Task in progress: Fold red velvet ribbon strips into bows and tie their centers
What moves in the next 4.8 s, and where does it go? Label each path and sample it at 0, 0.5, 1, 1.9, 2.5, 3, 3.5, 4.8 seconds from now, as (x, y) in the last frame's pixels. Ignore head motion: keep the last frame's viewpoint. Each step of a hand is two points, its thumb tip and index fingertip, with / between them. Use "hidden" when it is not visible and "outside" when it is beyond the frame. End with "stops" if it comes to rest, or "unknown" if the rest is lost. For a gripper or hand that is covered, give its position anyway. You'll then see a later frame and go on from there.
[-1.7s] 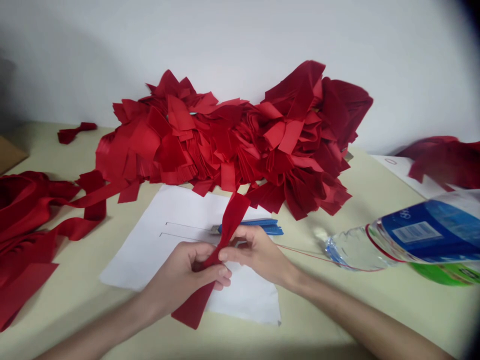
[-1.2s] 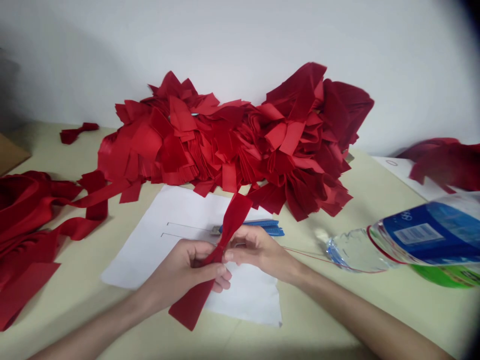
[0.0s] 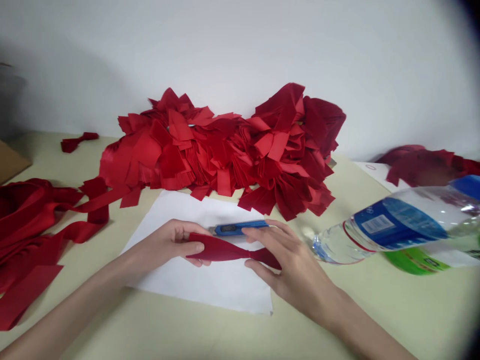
red velvet ribbon bow: (236, 252) (222, 230) (216, 234) (213, 239) (222, 233) (219, 240) stops
white paper template sheet: (203, 254) (203, 254) (198, 252) (200, 255) (213, 277) (213, 281) stops
blue utility knife: (240, 229) (240, 229) (237, 213) (234, 197) (241, 207) stops
left hand: (208, 245)/(219, 241) (189, 224)/(197, 217) (182, 227)/(183, 225) (179, 231)/(179, 228) (186, 244)/(179, 244) (180, 259)/(176, 257) (178, 261)/(172, 257) (178, 255)/(184, 243)
right hand: (250, 256)/(242, 235) (256, 226)/(252, 225) (265, 215)/(254, 205) (254, 221)/(245, 216) (245, 214)/(248, 218) (247, 225)/(246, 215) stops

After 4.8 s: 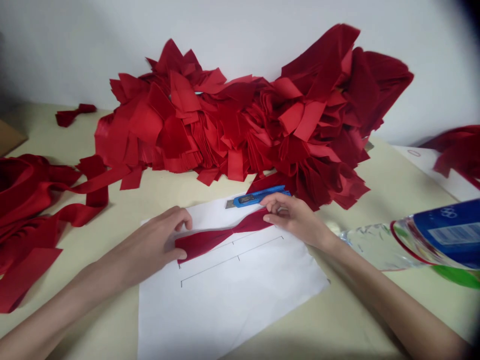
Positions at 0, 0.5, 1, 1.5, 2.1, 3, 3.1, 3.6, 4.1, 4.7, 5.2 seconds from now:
red velvet ribbon bow: (231, 231) (231, 233) (234, 225) (222, 250) (220, 258) (215, 338) outside (210, 292) (199, 265) (186, 330) (177, 286)
thin red thread: hidden hidden (301, 229) (301, 229) (301, 229) (303, 234) (304, 234) (225, 263) (230, 252) (240, 264) (255, 248)
left hand: (182, 248)/(189, 235) (172, 262)/(227, 243) (165, 201)/(177, 195) (219, 241)/(226, 262) (219, 260)/(225, 266) (215, 347)/(219, 334) outside/(217, 357) (212, 292)/(212, 292) (206, 263)/(207, 269) (178, 332)/(192, 323) (181, 283)/(186, 284)
right hand: (264, 216)/(263, 207) (261, 220)/(245, 218) (242, 227)/(239, 225) (239, 240)/(221, 249) (234, 255)/(226, 253) (243, 298)/(243, 313) (249, 319)/(245, 339) (251, 255)/(249, 269) (266, 251)/(261, 262) (282, 234)/(279, 241) (312, 242)/(311, 249)

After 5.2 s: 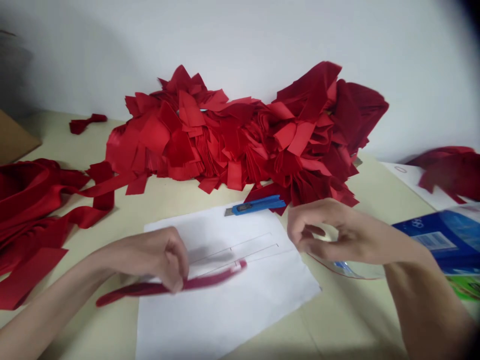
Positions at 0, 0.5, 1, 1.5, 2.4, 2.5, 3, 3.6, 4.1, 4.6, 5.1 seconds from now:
red velvet ribbon bow: (179, 286) (175, 215) (162, 296) (184, 219) (191, 226) (190, 224) (201, 237) (197, 237) (203, 254) (200, 247) (201, 244)
thin red thread: (251, 254) (235, 230) (242, 243) (232, 225) (235, 231) (223, 243) (212, 234) (262, 194) (237, 242) (238, 240) (236, 249)
left hand: (182, 283)/(187, 284) (183, 215)/(182, 223) (159, 293)/(167, 286) (187, 216)/(189, 215) (195, 221)/(195, 220) (194, 221)/(194, 219) (207, 235)/(206, 238) (199, 229)/(205, 230) (202, 249)/(219, 240) (199, 240)/(216, 227) (204, 239)/(215, 229)
right hand: (301, 246)/(300, 252) (292, 246)/(290, 255) (293, 213)/(291, 217) (291, 229)/(281, 235) (336, 196)/(329, 183) (335, 193)/(318, 180) (215, 237)/(215, 251) (261, 194)/(272, 213) (231, 241)/(218, 245) (239, 252)/(219, 239) (236, 263)/(213, 235)

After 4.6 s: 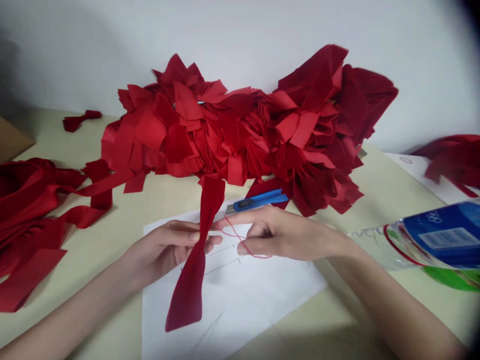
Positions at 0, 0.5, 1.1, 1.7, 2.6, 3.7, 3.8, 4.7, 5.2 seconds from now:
red velvet ribbon bow: (201, 245) (202, 242) (200, 238) (204, 267) (203, 259) (204, 255) (205, 255) (208, 260) (211, 260)
thin red thread: (240, 238) (238, 246) (239, 257) (241, 246) (248, 244) (245, 224) (247, 223) (236, 239) (235, 250)
left hand: (200, 238)/(218, 225) (204, 237)/(216, 226) (200, 235)/(215, 220) (204, 265)/(210, 263) (205, 258)/(209, 251) (205, 252)/(213, 247) (205, 251)/(214, 247) (210, 258)/(218, 253) (213, 258)/(220, 255)
right hand: (241, 250)/(220, 237) (239, 261)/(214, 233) (238, 263)/(213, 221) (241, 247)/(213, 200) (228, 223)/(228, 231) (261, 194)/(260, 208) (267, 181)/(270, 197) (245, 231)/(251, 242) (238, 255)/(223, 235)

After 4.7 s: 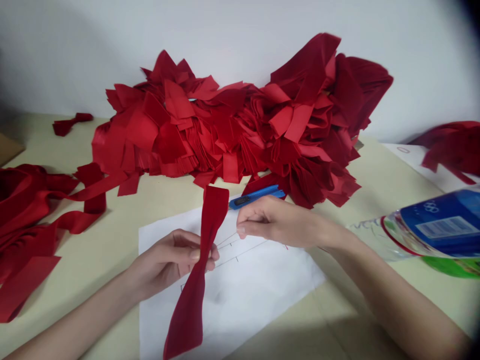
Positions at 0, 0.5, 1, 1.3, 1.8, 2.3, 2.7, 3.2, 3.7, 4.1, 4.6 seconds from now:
red velvet ribbon bow: (203, 260) (205, 260) (207, 260) (204, 252) (205, 244) (206, 238) (207, 239) (206, 238) (205, 238) (204, 241) (225, 337)
thin red thread: (231, 238) (231, 249) (257, 258) (258, 254) (210, 244) hidden hidden hidden hidden (215, 230) (216, 234)
left hand: (203, 258)/(212, 253) (207, 258)/(215, 255) (207, 257)/(216, 254) (204, 247)/(212, 244) (209, 239)/(217, 239) (208, 236)/(212, 230) (206, 241)/(204, 237) (208, 242)/(207, 232) (208, 238)/(204, 238) (206, 235)/(213, 236) (220, 344)/(222, 331)
right hand: (239, 229)/(247, 240) (233, 254)/(218, 234) (221, 244)/(225, 252) (224, 234)/(228, 243) (204, 244)/(209, 250) (210, 234)/(212, 243) (210, 233)/(215, 240) (209, 231)/(214, 238) (208, 234)/(213, 241) (212, 231)/(217, 242) (216, 294)/(215, 297)

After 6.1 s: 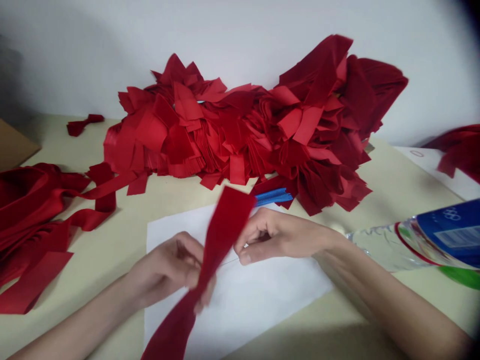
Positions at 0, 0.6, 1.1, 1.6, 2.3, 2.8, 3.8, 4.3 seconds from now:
red velvet ribbon bow: (199, 290) (209, 305) (212, 269) (218, 263) (214, 320) (213, 331) (220, 317) (210, 252)
left hand: (208, 286)/(209, 292) (211, 303)/(220, 303) (214, 268)/(223, 267) (219, 263)/(227, 263) (223, 312)/(222, 317) (214, 341)/(221, 327) (224, 323)/(215, 320) (213, 245)/(216, 243)
right hand: (242, 269)/(242, 273) (234, 282)/(233, 288) (237, 283)/(238, 292) (237, 269)/(232, 278) (225, 296)/(224, 310) (219, 292)/(220, 292) (215, 297)/(220, 298) (217, 241)/(217, 259)

